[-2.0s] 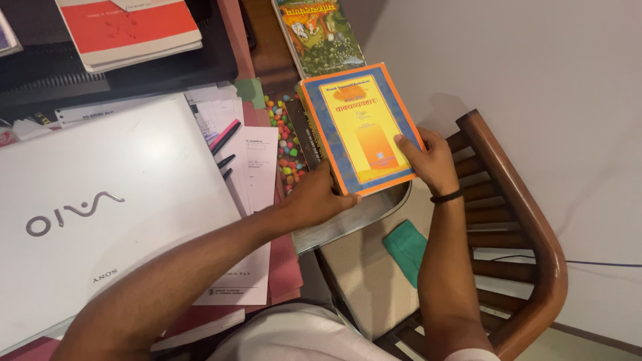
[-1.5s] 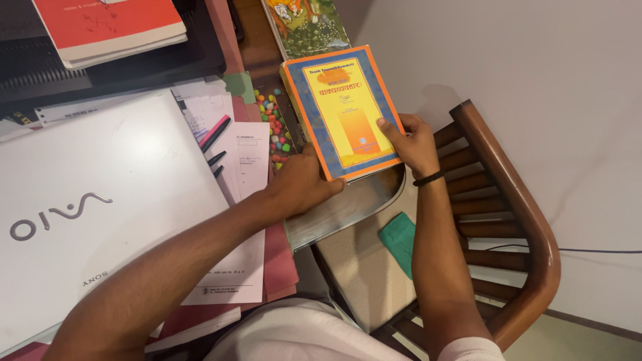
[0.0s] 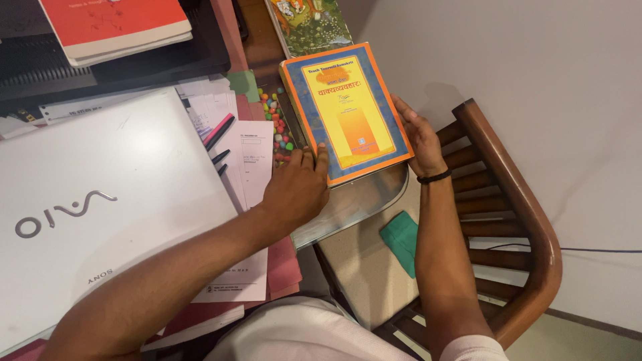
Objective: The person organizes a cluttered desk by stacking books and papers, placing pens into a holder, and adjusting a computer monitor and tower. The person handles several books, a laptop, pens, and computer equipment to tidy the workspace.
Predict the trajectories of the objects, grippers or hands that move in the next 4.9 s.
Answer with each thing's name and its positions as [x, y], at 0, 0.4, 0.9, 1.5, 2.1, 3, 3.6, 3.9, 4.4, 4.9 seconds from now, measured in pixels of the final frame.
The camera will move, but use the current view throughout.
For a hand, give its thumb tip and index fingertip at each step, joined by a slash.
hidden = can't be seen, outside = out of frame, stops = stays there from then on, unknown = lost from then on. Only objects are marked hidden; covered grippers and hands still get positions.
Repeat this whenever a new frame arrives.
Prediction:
left hand: [323, 186]/[319, 145] [323, 188]/[319, 146] [323, 185]/[318, 147] [312, 186]/[318, 152] [217, 216]/[215, 190] outside outside outside outside outside
right hand: [411, 112]/[389, 98] [410, 93]/[385, 83] [411, 92]/[380, 84] [408, 97]/[379, 87] [334, 111]/[336, 126] [12, 213]/[2, 198] [22, 184]/[6, 170] [99, 106]/[56, 72] [138, 109]/[86, 48] [117, 91]/[82, 53]

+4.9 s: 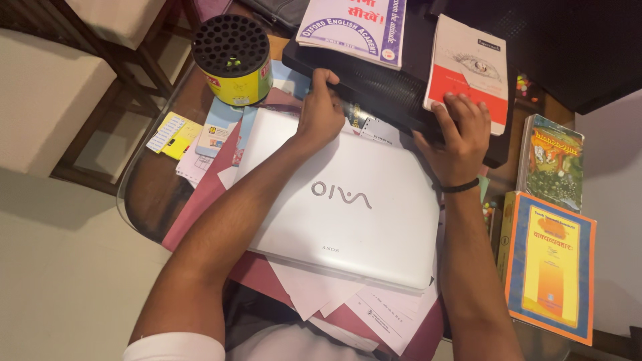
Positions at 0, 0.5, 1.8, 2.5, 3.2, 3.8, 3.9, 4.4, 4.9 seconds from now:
white and purple Oxford English Academy book: [353, 22] [353, 22] [353, 22] [357, 32] [379, 83] [372, 74] [374, 72] [391, 80] [402, 78]
left hand: [335, 105]/[331, 80] [344, 110]/[333, 82] [354, 109]/[349, 97] [351, 94]/[337, 62] [386, 165]/[396, 161] [351, 92]/[343, 76] [347, 89]/[341, 75] [358, 96]/[355, 82] [358, 98]/[357, 83]
right hand: [418, 131]/[436, 106] [420, 128]/[437, 104] [416, 137]/[436, 102] [424, 120]/[437, 106] [444, 108]/[447, 96] [437, 112]/[447, 100] [431, 116]/[438, 107] [439, 114]/[436, 116] [438, 118]/[439, 103]

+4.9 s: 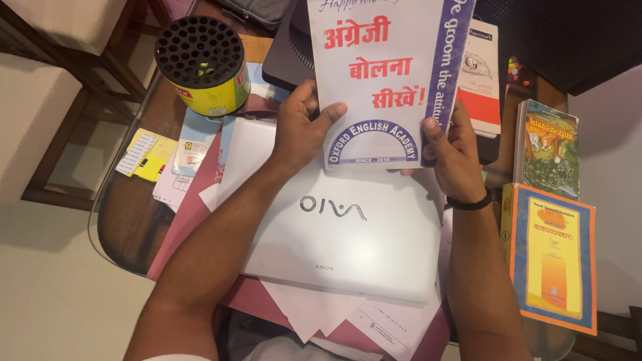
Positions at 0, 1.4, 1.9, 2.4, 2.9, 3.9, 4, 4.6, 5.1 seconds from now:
white and purple Oxford English Academy book: [387, 74] [399, 88] [391, 84] [392, 94] [386, 101] [385, 104] [386, 105] [391, 113] [388, 113]
left hand: [344, 104]/[340, 87] [358, 131]/[355, 127] [290, 74]/[301, 81] [252, 59]/[266, 63] [243, 54]/[257, 60] [250, 57]/[266, 64] [252, 57]/[266, 65] [311, 96]/[316, 105] [289, 76]/[297, 84]
right hand: [429, 120]/[429, 102] [475, 99]/[435, 103] [453, 112]/[436, 104] [472, 116]/[457, 108] [469, 122]/[454, 114] [467, 123]/[454, 116] [467, 123]/[453, 116] [488, 106]/[453, 117] [502, 99]/[451, 116]

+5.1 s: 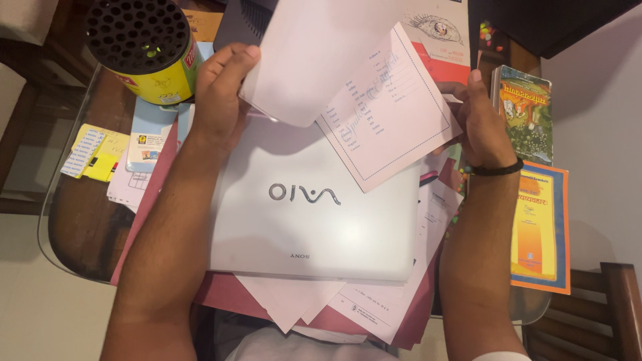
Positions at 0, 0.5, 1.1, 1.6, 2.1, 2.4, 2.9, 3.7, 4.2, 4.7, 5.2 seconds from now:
white and purple Oxford English Academy book: [363, 90] [365, 92] [364, 100] [390, 89] [470, 136] [531, 184] [533, 224] [531, 221] [538, 224] stops
left hand: [252, 53]/[262, 62] [265, 63]/[269, 73] [330, 119]/[320, 124] [333, 110]/[328, 98] [441, 150]/[439, 163] [519, 189]/[508, 196] [519, 215]/[512, 207] [515, 226]/[516, 205] [516, 230]/[518, 202] [516, 241]/[515, 201] [512, 250]/[523, 207]
right hand: [479, 71]/[428, 91] [479, 71]/[427, 91] [437, 105]/[434, 95] [482, 121]/[477, 104] [569, 200]/[558, 178] [630, 244]/[619, 221] [596, 267]/[594, 256] [597, 253]/[589, 244] [626, 255]/[593, 237] outside/[606, 213] [641, 239]/[598, 209]

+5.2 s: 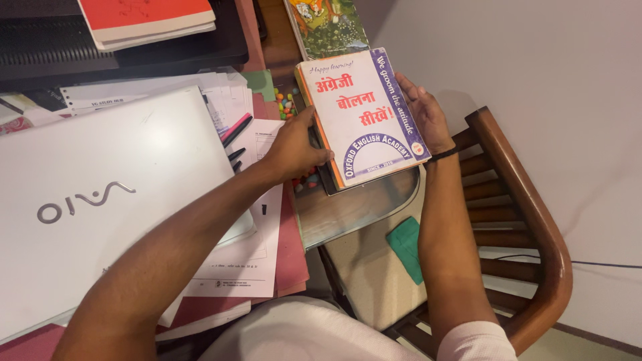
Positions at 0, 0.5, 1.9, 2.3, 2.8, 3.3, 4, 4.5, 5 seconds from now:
white and purple Oxford English Academy book: [364, 116] [365, 117] [382, 112] stops
red and white notepad with eye drawing: [147, 18] [147, 18] [147, 18] outside [91, 61] [117, 70] [135, 81] [251, 105] [367, 108]
left hand: [331, 156]/[322, 110] [330, 156]/[320, 115] [105, 138]/[104, 130] [91, 133]/[87, 126] [31, 103]/[47, 93] [56, 118]/[43, 96] [75, 130]/[70, 111] [204, 135]/[216, 131] [340, 126]/[339, 124]
right hand: [421, 87]/[393, 77] [417, 90]/[393, 78] [186, 102]/[201, 102] [149, 65]/[126, 36] [83, 155]/[49, 140] [103, 82]/[119, 54] [143, 96]/[136, 82] [282, 100]/[288, 67] [418, 82]/[407, 78]

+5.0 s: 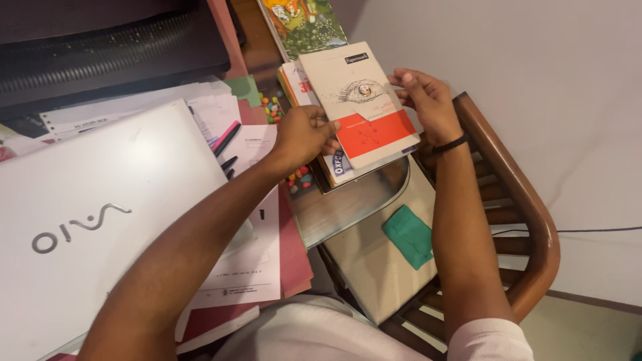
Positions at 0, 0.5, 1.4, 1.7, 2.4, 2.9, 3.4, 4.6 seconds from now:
left hand: [336, 124]/[334, 122] [340, 130]/[323, 108] [347, 133]/[334, 132] [343, 141]/[329, 121] [342, 143]/[329, 119] [264, 139]/[256, 140] [87, 193]/[88, 194] outside
right hand: [409, 74]/[397, 71] [445, 75]/[399, 65] [432, 81]/[395, 69] [427, 83]/[394, 68] [426, 87]/[398, 70] [391, 79]/[395, 112] [157, 172]/[182, 174] [150, 164]/[172, 169]

